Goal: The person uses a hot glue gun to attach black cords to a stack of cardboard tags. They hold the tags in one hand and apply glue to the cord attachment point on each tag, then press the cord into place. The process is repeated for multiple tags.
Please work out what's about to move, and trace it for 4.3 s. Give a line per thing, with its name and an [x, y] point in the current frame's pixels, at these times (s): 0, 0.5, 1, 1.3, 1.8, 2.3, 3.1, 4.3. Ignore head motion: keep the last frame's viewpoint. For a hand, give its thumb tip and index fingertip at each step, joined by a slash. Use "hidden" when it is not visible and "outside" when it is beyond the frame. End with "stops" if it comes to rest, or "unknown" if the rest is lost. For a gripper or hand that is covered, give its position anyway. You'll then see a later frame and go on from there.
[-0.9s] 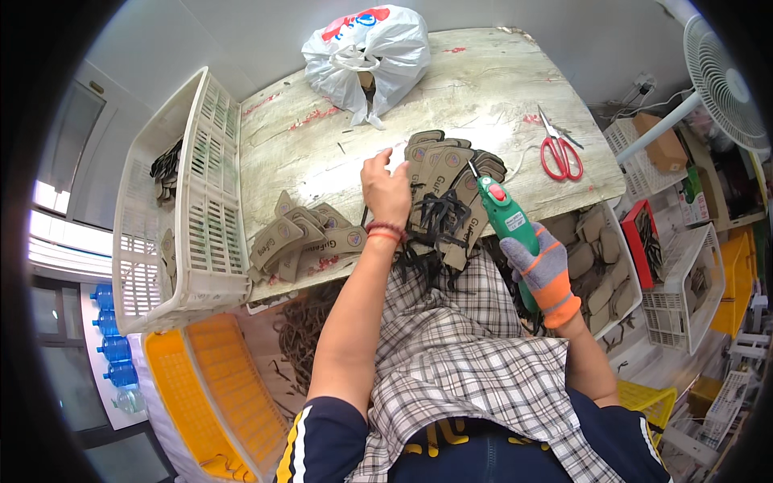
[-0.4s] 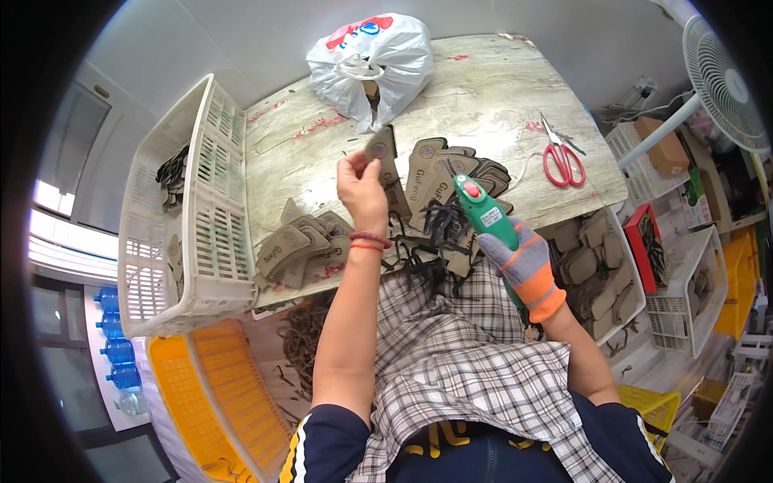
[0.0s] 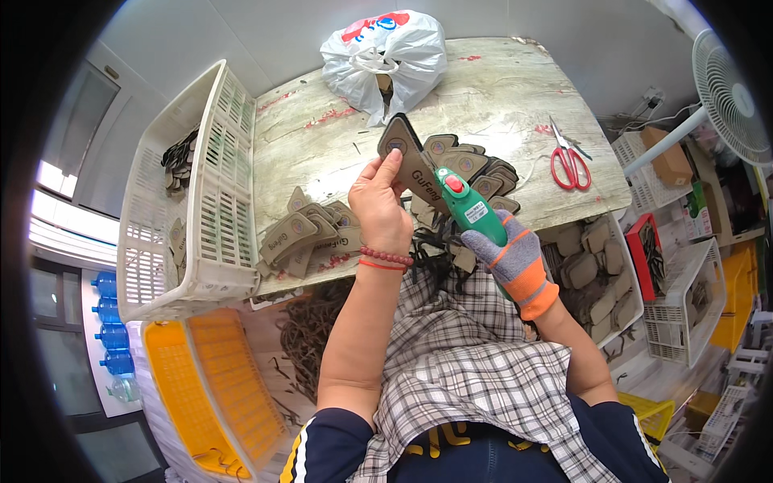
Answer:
green electric hot tool with red button: [472, 210] [485, 208] [492, 213] [496, 216] [497, 227] [478, 229] [508, 220] [485, 213]
brown printed tag with black edge: [414, 168] [443, 183] [424, 202] [418, 194] [408, 196] [412, 216] [306, 266] [306, 266]
brown printed tag with black edge: [438, 147] [438, 147] [438, 147] [438, 147] [438, 147] [438, 147] [432, 150] [439, 185]
left hand: [396, 153]/[392, 152] [427, 174]/[429, 172] [417, 180]/[420, 176] [414, 177]/[419, 175] [412, 184]/[411, 184] [409, 206]/[404, 208] [420, 151]/[414, 145] [429, 172]/[429, 174]
right hand: [464, 238]/[481, 221] [474, 237]/[488, 220] [483, 244]/[496, 222] [489, 248]/[500, 222] [496, 261]/[504, 228] [481, 263]/[488, 231] [499, 246]/[512, 231] [474, 239]/[488, 225]

